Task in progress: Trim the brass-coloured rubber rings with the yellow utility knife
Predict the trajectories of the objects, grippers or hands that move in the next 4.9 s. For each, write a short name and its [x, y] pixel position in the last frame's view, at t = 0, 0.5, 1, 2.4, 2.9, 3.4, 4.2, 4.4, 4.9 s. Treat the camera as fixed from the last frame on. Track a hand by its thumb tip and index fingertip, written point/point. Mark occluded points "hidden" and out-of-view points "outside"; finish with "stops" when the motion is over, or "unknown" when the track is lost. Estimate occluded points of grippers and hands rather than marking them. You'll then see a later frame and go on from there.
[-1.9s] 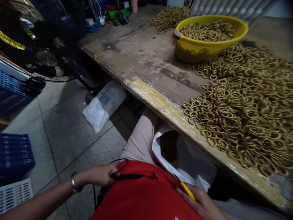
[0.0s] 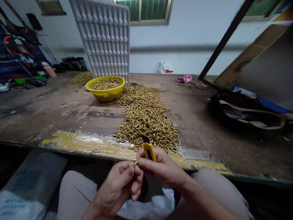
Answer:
yellow utility knife: [149, 152] [148, 156] [140, 173] [139, 177] [137, 174] [124, 150] [136, 153] [139, 162] [134, 179]
handful of brass-coloured rubber rings: [136, 164] [135, 167] [127, 165] [127, 168] [126, 166] [125, 177] [123, 168] [120, 172] [122, 174]
left hand: [136, 168]/[140, 176] [136, 173]/[141, 175] [128, 169]/[131, 174] [128, 176]/[127, 191] [125, 176]/[125, 189] [123, 176]/[123, 182] [122, 171]/[125, 176] [121, 176]/[123, 176] [119, 180]/[122, 185]
right hand: [138, 161]/[140, 167] [138, 161]/[139, 166] [147, 171]/[141, 173] [148, 175]/[140, 176] [142, 167]/[140, 171] [133, 148]/[131, 150] [137, 155]/[135, 159] [142, 166]/[136, 164] [144, 178]/[138, 180]

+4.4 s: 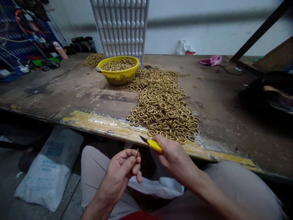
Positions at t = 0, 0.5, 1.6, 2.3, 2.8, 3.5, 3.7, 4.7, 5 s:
yellow utility knife: [154, 145] [148, 161] [159, 147] [147, 159] [146, 137] [165, 133] [163, 137] [150, 148] [160, 140]
handful of brass-coloured rubber rings: [136, 153] [138, 155] [144, 157] [136, 153] [147, 165] [135, 153] [147, 148] [140, 144] [145, 157]
left hand: [138, 157]/[139, 157] [136, 160]/[138, 164] [141, 155]/[143, 162] [137, 159]/[136, 164] [148, 167]/[145, 173] [140, 138]/[141, 134] [145, 145]/[146, 147] [138, 151]/[139, 158] [138, 161]/[138, 165]
right hand: [158, 150]/[151, 148] [158, 161]/[153, 162] [147, 152]/[149, 160] [155, 158]/[149, 158] [156, 139]/[152, 139] [153, 137]/[152, 138] [151, 141]/[149, 143] [163, 144]/[158, 144] [152, 143]/[157, 153]

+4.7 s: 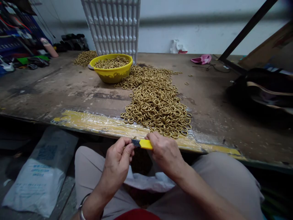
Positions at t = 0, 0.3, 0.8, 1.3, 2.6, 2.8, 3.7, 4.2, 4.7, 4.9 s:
yellow utility knife: [145, 144] [154, 135] [155, 139] [153, 143] [155, 135] [154, 142] [153, 146] [156, 143] [144, 156] [143, 156]
handful of brass-coloured rubber rings: [134, 140] [139, 152] [139, 151] [134, 156] [132, 180] [122, 156] [129, 166] [138, 167] [132, 163] [131, 161]
left hand: [132, 147]/[133, 154] [132, 156]/[132, 161] [136, 153]/[133, 149] [134, 146]/[132, 154] [132, 154]/[130, 165] [129, 152]/[124, 157] [129, 149]/[134, 156] [138, 161]/[141, 161] [132, 156]/[131, 157] [132, 155]/[131, 157]
right hand: [157, 140]/[153, 140] [146, 138]/[151, 148] [142, 148]/[143, 150] [138, 155]/[139, 154] [158, 140]/[154, 141] [144, 145]/[145, 151] [139, 154]/[139, 159] [142, 150]/[140, 154] [151, 155]/[143, 153] [151, 154]/[142, 152]

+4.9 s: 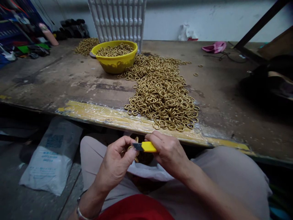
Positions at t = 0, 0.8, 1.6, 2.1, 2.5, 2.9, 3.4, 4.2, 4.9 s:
yellow utility knife: [147, 147] [153, 123] [156, 133] [148, 140] [161, 120] [161, 118] [178, 113] [178, 117] [157, 129]
handful of brass-coloured rubber rings: [136, 151] [134, 159] [134, 144] [130, 144] [134, 148] [138, 151] [146, 144] [149, 143] [141, 133]
left hand: [137, 145]/[135, 148] [135, 142]/[142, 151] [143, 141]/[142, 142] [140, 144]/[138, 150] [143, 148]/[140, 151] [148, 137]/[147, 140] [155, 130]/[154, 130] [160, 127]/[157, 131] [150, 135]/[146, 141]
right hand: [155, 146]/[146, 143] [154, 127]/[157, 129] [146, 137]/[148, 142] [160, 135]/[155, 136] [164, 123]/[164, 125] [162, 121]/[165, 122] [170, 116]/[168, 116] [163, 120]/[162, 121] [167, 128]/[162, 130]

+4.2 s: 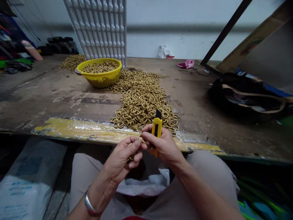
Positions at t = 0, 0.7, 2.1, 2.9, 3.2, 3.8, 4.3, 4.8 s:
yellow utility knife: [157, 128] [141, 141] [147, 140] [142, 149] [136, 153] [154, 132] [147, 135] [145, 139]
handful of brass-coloured rubber rings: [131, 157] [123, 148] [126, 159] [124, 155] [118, 157] [120, 171] [124, 173] [120, 174]
brass-coloured rubber ring: hidden hidden hidden hidden hidden [148, 136] [138, 138] [129, 150]
left hand: [141, 140]/[140, 144] [131, 149]/[128, 156] [129, 160]/[128, 160] [127, 152]/[124, 157] [124, 153]/[123, 156] [123, 174]/[121, 179] [127, 153]/[131, 160] [127, 153]/[130, 154]
right hand: [143, 133]/[143, 133] [150, 139]/[146, 141] [135, 153]/[139, 153] [136, 151]/[135, 156] [143, 153]/[137, 154] [151, 135]/[153, 139] [141, 138]/[143, 143] [132, 145]/[134, 150]

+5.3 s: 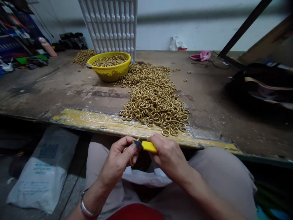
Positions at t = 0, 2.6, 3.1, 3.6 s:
yellow utility knife: [148, 147] [261, 104] [266, 101] outside
black bag with tan straps: [262, 89] [290, 83] outside outside
right hand: [152, 147]/[150, 148] [273, 110]/[263, 107] [276, 105]/[264, 103] outside/[282, 147]

